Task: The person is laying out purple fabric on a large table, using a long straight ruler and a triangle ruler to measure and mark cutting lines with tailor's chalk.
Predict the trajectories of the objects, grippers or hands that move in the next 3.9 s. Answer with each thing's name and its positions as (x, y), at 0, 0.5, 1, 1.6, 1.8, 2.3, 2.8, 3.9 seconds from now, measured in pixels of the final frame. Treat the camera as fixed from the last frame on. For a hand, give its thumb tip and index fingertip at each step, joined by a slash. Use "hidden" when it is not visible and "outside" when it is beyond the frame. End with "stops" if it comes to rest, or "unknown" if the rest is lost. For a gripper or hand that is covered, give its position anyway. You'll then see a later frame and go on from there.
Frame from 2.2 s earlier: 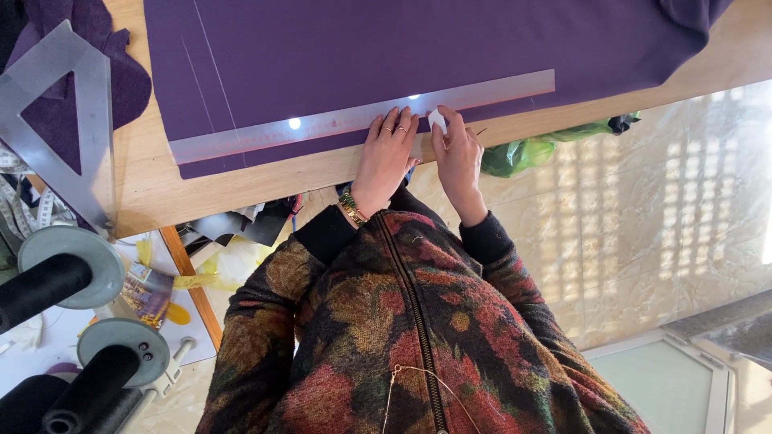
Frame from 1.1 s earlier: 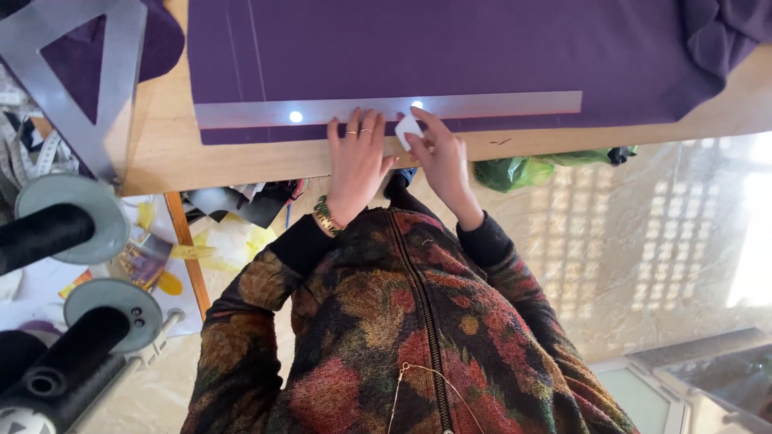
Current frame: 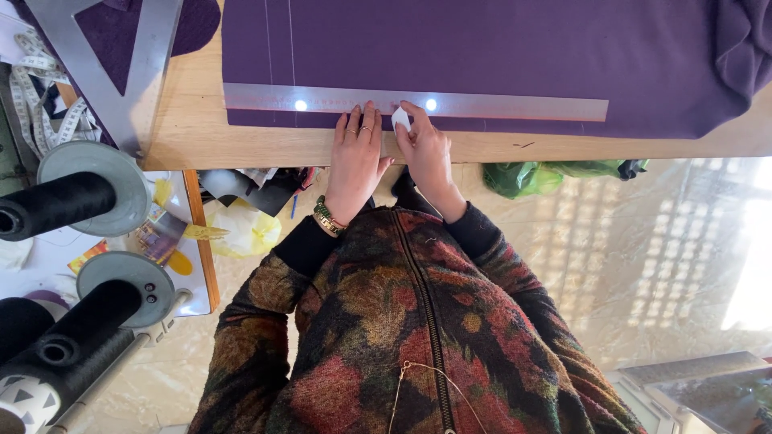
long clear straight ruler with red scale: (416, 104) (417, 104) (413, 104) (423, 81) (444, 22) outside outside outside
white tailor's chalk: (401, 119) (395, 122) (444, 154) (509, 99) (541, 41) outside outside outside
left hand: (390, 159)/(379, 114) (387, 157)/(378, 114) (397, 124)/(385, 105) (429, 87)/(414, 76) (450, 23)/(431, 15) outside outside outside
right hand: (402, 126)/(404, 107) (392, 128)/(395, 110) (447, 161)/(448, 142) (512, 101)/(525, 98) (546, 39)/(552, 39) outside outside outside

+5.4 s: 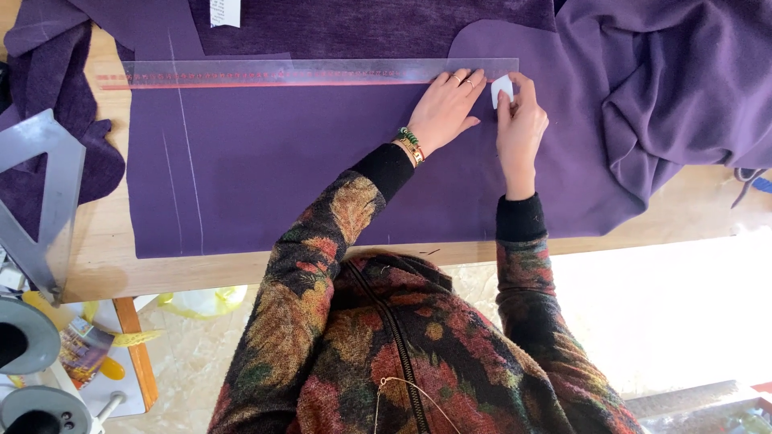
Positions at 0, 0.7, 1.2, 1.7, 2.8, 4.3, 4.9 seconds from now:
long clear straight ruler with red scale: (308, 72) (309, 73) (305, 73) (298, 72) (296, 74) (285, 76) (289, 74)
white tailor's chalk: (502, 90) (501, 88) (505, 94) (402, 94) (384, 91) (276, 95) (281, 129)
left hand: (479, 120)/(485, 76) (479, 119)/(485, 76) (474, 118)/(480, 77) (389, 118)/(368, 84) (366, 108)/(369, 84) (266, 117)/(256, 86) (269, 114)/(260, 83)
right hand: (506, 91)/(509, 80) (505, 91)/(507, 81) (509, 97)/(509, 78) (405, 97)/(406, 78) (385, 96)/(383, 81) (279, 98)/(279, 78) (288, 122)/(290, 131)

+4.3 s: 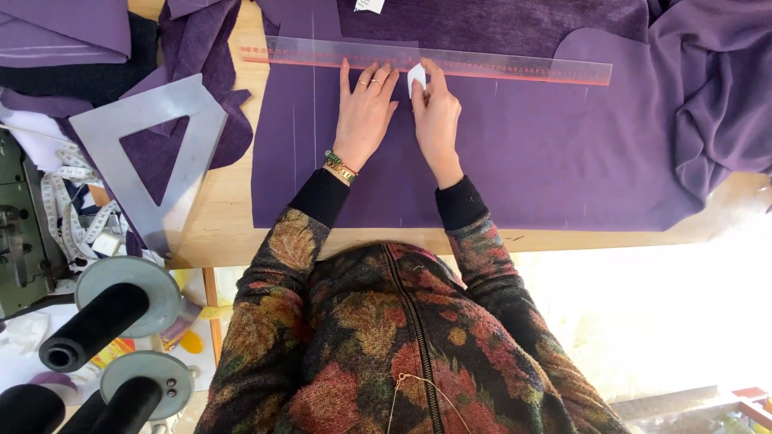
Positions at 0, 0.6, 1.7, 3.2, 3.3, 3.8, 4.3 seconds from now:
long clear straight ruler with red scale: (425, 61) (426, 60) (486, 68) (600, 166) (573, 171) (591, 183) (590, 183)
white tailor's chalk: (416, 78) (415, 111) (526, 216) (596, 271) (578, 272) (569, 269) (574, 266)
left hand: (395, 99)/(395, 69) (395, 97)/(397, 67) (497, 66)/(485, 65) (557, 181)/(561, 167) (575, 163)/(584, 143) (599, 150)/(609, 110) (599, 157)/(609, 111)
right hand: (419, 81)/(422, 62) (423, 104)/(424, 113) (534, 220)/(526, 218) (609, 273)/(597, 278) (585, 275)/(571, 276) (576, 271)/(565, 277) (581, 267)/(571, 276)

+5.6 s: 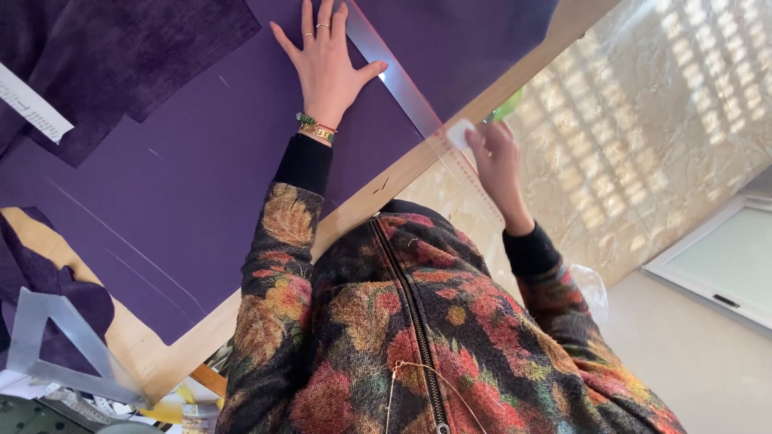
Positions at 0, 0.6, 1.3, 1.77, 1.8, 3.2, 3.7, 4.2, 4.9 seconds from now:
long clear straight ruler with red scale: (416, 108) (411, 102) (416, 114) (395, 125) (395, 126) (391, 125) (393, 124) (400, 135) (308, 188)
white tailor's chalk: (461, 134) (457, 154) (453, 176) (435, 181) (435, 181) (415, 115) (335, 15) (461, 175) (359, 244)
left hand: (384, 62)/(343, 8) (394, 73)/(340, 8) (391, 68)/outside (368, 83)/(318, 25) (368, 83)/(318, 25) (369, 93)/(314, 26) (377, 97)/(323, 24) (379, 98)/(320, 21) (282, 153)/(230, 111)
right hand: (470, 131)/(478, 148) outside (459, 173)/(458, 178) (442, 179)/(444, 188) (441, 179)/(444, 189) (421, 111)/(431, 122) (346, 15)/(338, 4) (464, 170)/(475, 185) (360, 242)/(363, 243)

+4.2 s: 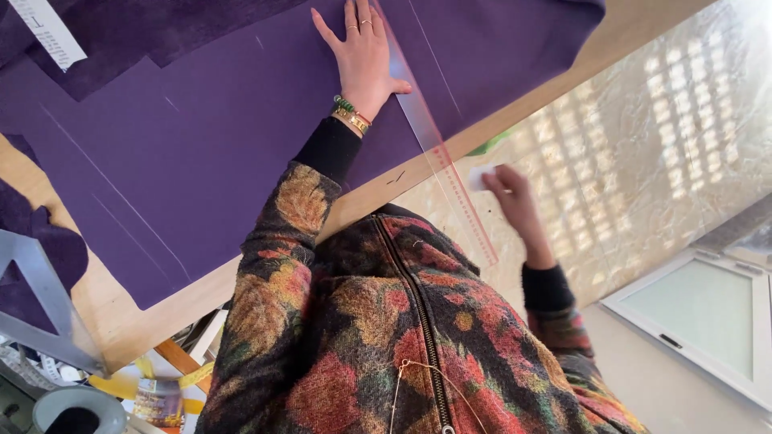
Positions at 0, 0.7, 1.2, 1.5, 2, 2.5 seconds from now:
long clear straight ruler with red scale: (427, 130) (331, 165) (327, 176) stops
white tailor's chalk: (481, 178) (370, 230) (359, 231) (357, 234) (357, 228) (338, 167)
left hand: (414, 90)/(374, 3) (312, 125)/(270, 71) (306, 131)/(265, 75) (308, 135)/(265, 74) stops
right hand: (485, 174)/(493, 190) (373, 228)/(373, 230) (361, 229)/(361, 235) (358, 231)/(359, 236) (357, 226)/(360, 232) (342, 165)/(350, 173)

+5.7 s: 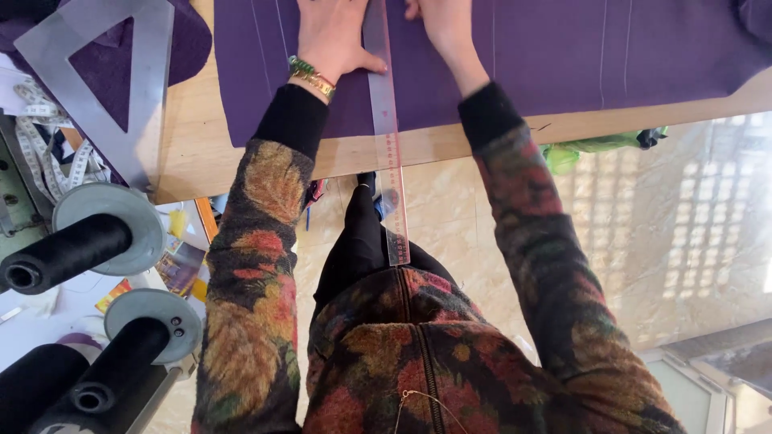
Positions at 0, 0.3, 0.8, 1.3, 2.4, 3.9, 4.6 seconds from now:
long clear straight ruler with red scale: hidden hidden hidden (438, 111) (575, 121) (597, 122) (588, 135)
white tailor's chalk: hidden hidden (435, 188) (472, 203) (566, 172) (588, 152) outside
right hand: (419, 6)/(417, 18) (406, 20)/(405, 13) (434, 193)/(436, 192) (474, 209)/(475, 210) (575, 172)/(561, 181) (597, 150)/(586, 164) outside

